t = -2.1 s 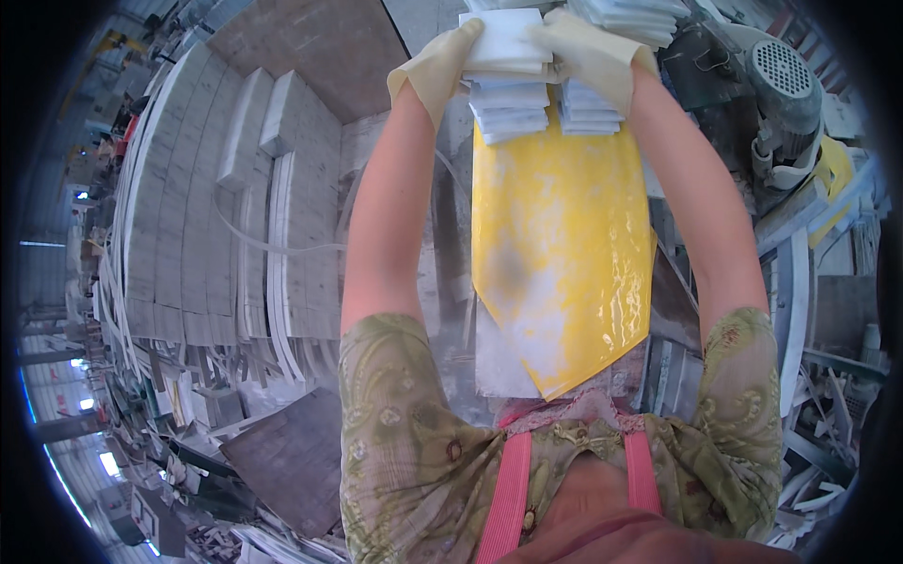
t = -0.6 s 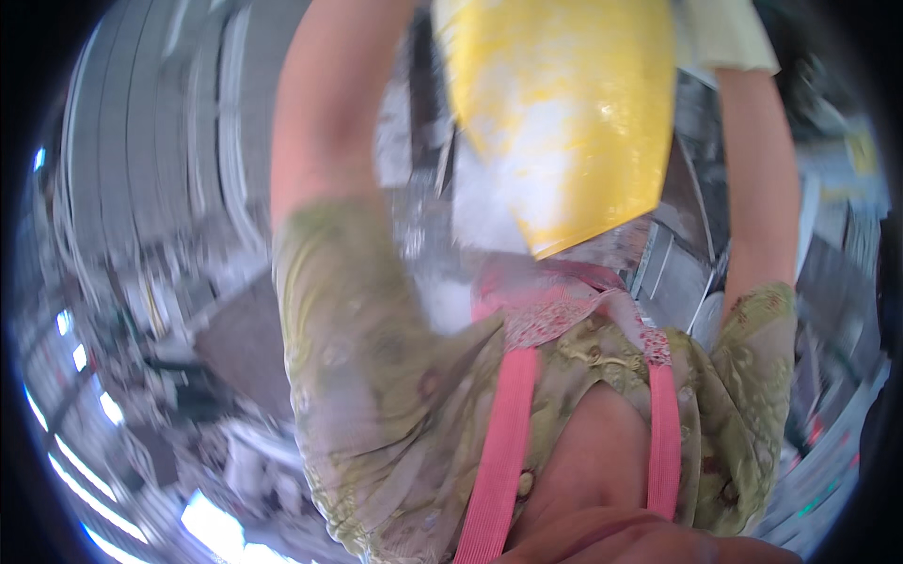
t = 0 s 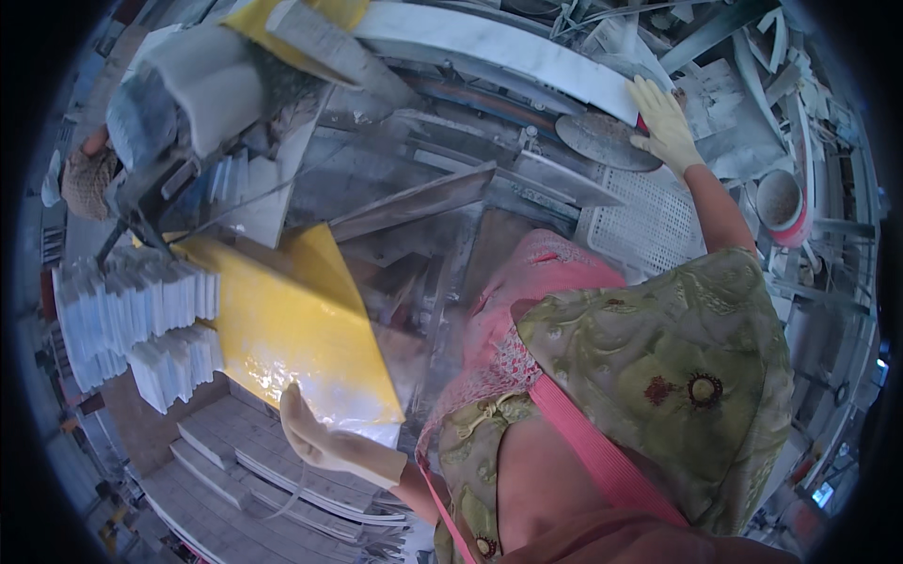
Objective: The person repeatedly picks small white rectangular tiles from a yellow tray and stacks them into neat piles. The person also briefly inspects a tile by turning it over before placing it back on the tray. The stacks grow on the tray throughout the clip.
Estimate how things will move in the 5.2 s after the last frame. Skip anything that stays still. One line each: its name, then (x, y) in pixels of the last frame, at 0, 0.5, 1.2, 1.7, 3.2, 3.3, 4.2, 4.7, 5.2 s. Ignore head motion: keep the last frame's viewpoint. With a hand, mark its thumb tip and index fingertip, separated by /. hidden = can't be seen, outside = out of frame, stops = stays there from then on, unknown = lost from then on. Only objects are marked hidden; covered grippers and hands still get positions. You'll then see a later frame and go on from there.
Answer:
stack of white tiles: hidden hidden hidden (340, 329) (352, 379) (363, 383) (344, 359) (356, 363) (352, 372)
left hand: (287, 414)/(290, 388) (392, 200)/(401, 193) (395, 384)/(395, 363) (349, 369)/(350, 356) (339, 364)/(339, 363) (345, 363)/(349, 365) (333, 371)/(351, 363) (316, 362)/(330, 374) (321, 377)/(314, 389)
right hand: (631, 128)/(623, 82) (608, 107)/(595, 72) (579, 66)/(563, 41) (358, 334)/(346, 329) (517, 59)/(488, 33) (515, 57)/(488, 31) (369, 383)/(325, 340) (413, 285)/(374, 268) (529, 39)/(516, 23)

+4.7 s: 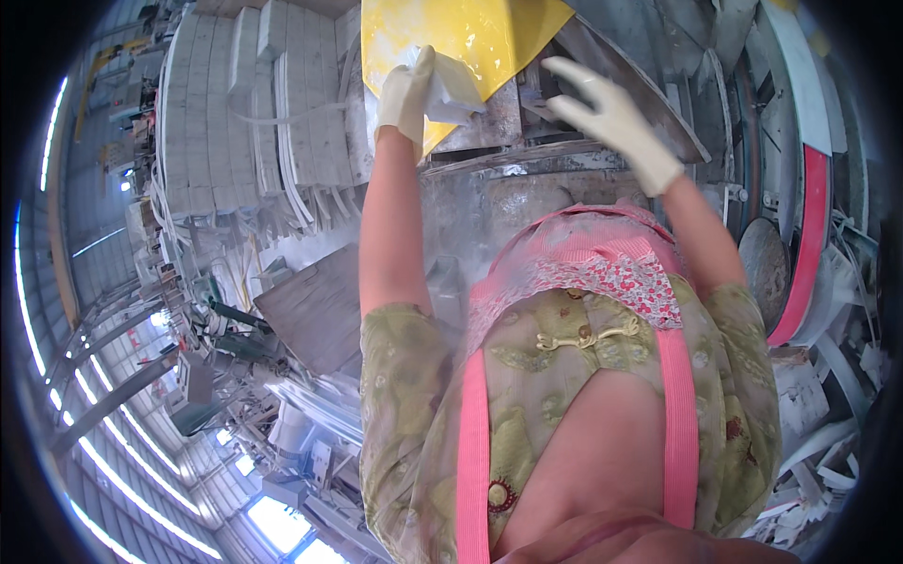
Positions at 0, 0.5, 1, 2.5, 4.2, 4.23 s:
stack of white tiles: (449, 89) (437, 90) (434, 88) (436, 82) (426, 98) (426, 97)
left hand: (430, 50)/(422, 72) (416, 63)/(398, 66) (434, 99)/(403, 70) (446, 70)/(400, 69) (425, 79)/(386, 80) (425, 80)/(387, 81)
right hand: (561, 105)/(557, 63) (820, 173)/(828, 158) (804, 171)/(812, 139) (797, 97)/(796, 70) (749, 10)/(777, 11) (749, 11)/(777, 10)

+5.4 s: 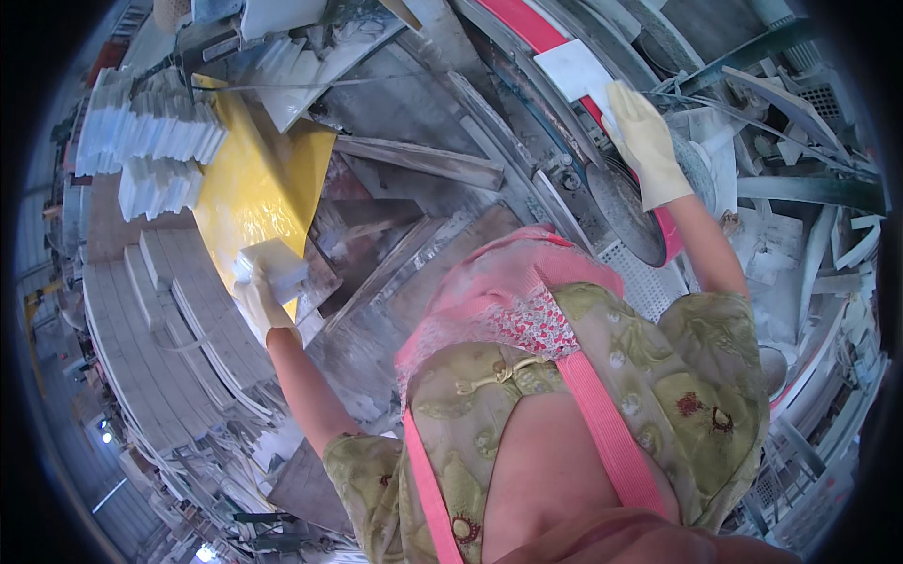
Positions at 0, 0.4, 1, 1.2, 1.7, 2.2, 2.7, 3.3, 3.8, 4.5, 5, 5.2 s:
small bunch of white tiles: (578, 73) (573, 76) (493, 31) (320, 176) (278, 244) hidden hidden hidden hidden hidden hidden hidden
left hand: (258, 259)/(252, 266) (259, 260)/(254, 269) (263, 252)/(258, 272) (262, 255)/(261, 269) (263, 253)/(258, 271) (294, 256)/(244, 274) (261, 307)/(264, 329) (299, 254)/(276, 309) (294, 256)/(276, 309) (292, 269)/(272, 285) (268, 264)/(270, 261) (265, 262)/(276, 260)
right hand: (608, 119)/(610, 85) (585, 102)/(572, 56) (483, 44)/(499, 36) (314, 166)/(323, 167) (284, 275)/(274, 227) (303, 301)/(304, 265) (233, 220)/(244, 236) (261, 246)/(259, 250) (235, 261)/(252, 263) (237, 243)/(243, 247) (279, 182)/(276, 175) (294, 187)/(285, 172)

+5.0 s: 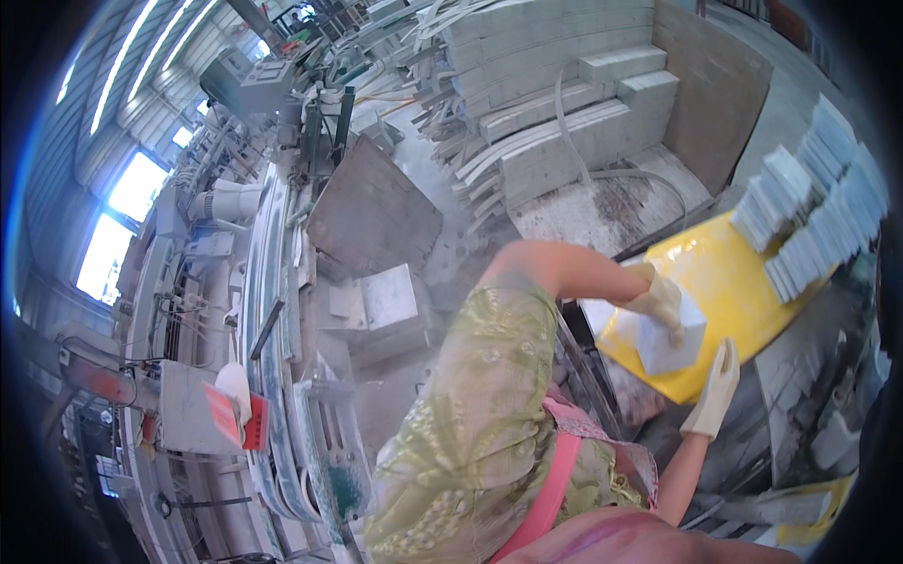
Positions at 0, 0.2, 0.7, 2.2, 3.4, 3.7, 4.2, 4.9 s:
stack of white tiles: (669, 333) (664, 322) (670, 265) (807, 159) hidden hidden hidden hidden
single white square tile: hidden hidden hidden hidden hidden (593, 294) (593, 294) (609, 267)
left hand: (673, 349)/(667, 331) (671, 333)/(659, 323) (667, 266)/(679, 281) (806, 146)/(799, 154) (561, 214)/(558, 216) (515, 251)/(515, 255) (576, 284)/(579, 286) (584, 321)/(590, 313)
right hand: (722, 350)/(726, 341) (710, 359)/(724, 349) (700, 369)/(721, 358) (688, 362)/(713, 350) (698, 359)/(719, 347) (704, 365)/(722, 351) (681, 317)/(707, 322) (676, 287)/(700, 297)

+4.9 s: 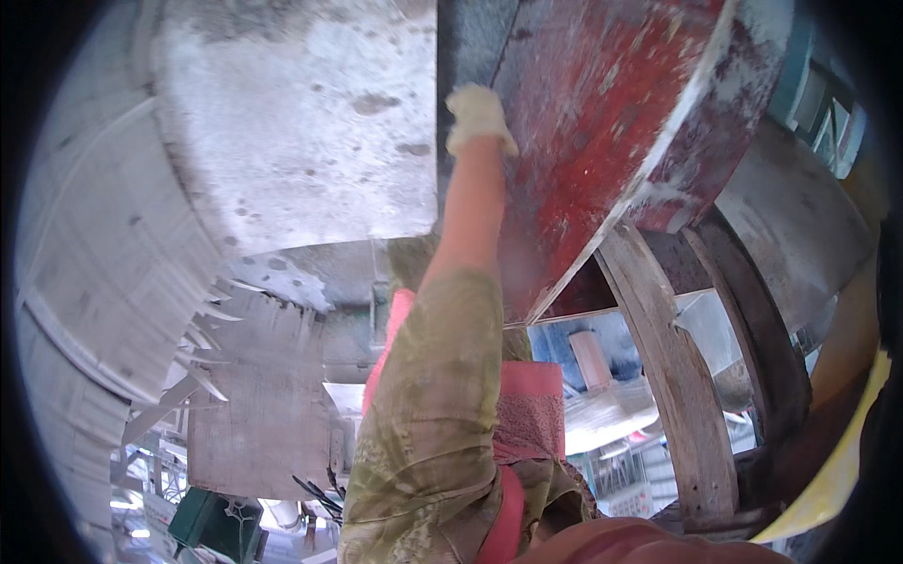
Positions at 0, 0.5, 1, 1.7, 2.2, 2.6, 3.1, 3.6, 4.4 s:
single white square tile: (492, 126) (574, 204) (754, 547) (760, 467) (783, 463) (786, 453) (779, 424) (778, 419) (795, 483)
left hand: (510, 158)/(486, 118) (548, 269)/(546, 239) outside/(720, 560) (752, 496)/(744, 480) (772, 472)/(774, 456) (778, 490)/(770, 463) (782, 463)/(780, 439) (770, 457)/(766, 441) (760, 504)/(772, 501)
right hand: (793, 473)/(835, 426) (799, 423)/(828, 395) (814, 455)/(833, 417) (766, 487)/(789, 471) (769, 500)/(792, 495) (775, 477)/(789, 467) (782, 445)/(780, 423) (785, 428)/(782, 408) (794, 481)/(786, 463)

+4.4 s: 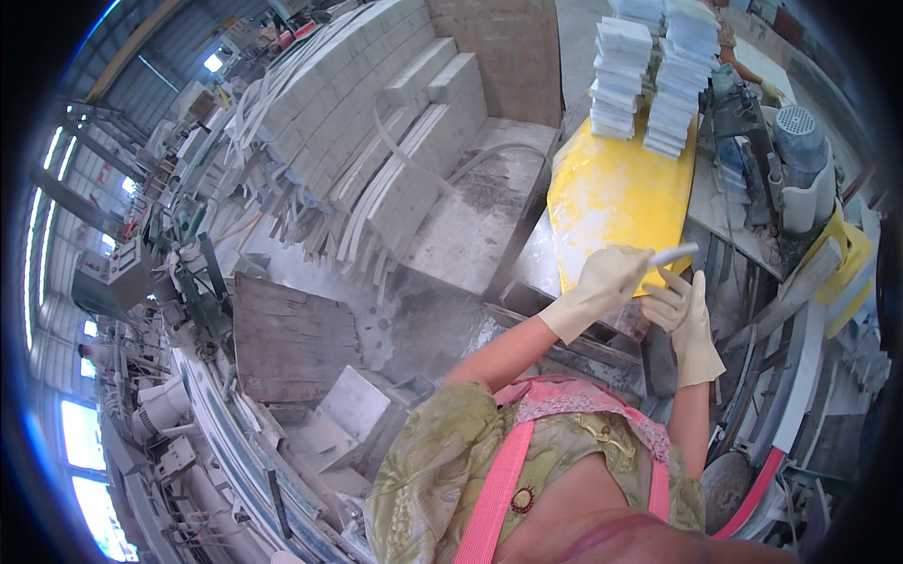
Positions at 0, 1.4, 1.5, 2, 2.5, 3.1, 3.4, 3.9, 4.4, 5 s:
single white square tile: (673, 255) (663, 288) (664, 288) (667, 285) (648, 271) (645, 267) (652, 283) (671, 281) (668, 280) (660, 272)
left hand: (644, 275)/(647, 259) (652, 263)/(647, 273) (653, 271)/(648, 275) (649, 292)/(653, 271) (620, 268)/(630, 256) (660, 261)/(646, 257) (669, 263)/(643, 246) (635, 223)/(642, 252) (659, 255)/(653, 264) (638, 271)/(650, 265)
right hand: (696, 273)/(663, 274) (688, 285)/(675, 275) (688, 284)/(675, 275) (700, 279)/(685, 266) (669, 287)/(670, 249) (647, 290)/(656, 289) (647, 296)/(653, 297) (692, 292)/(678, 281) (688, 296)/(675, 282) (684, 290)/(671, 292)

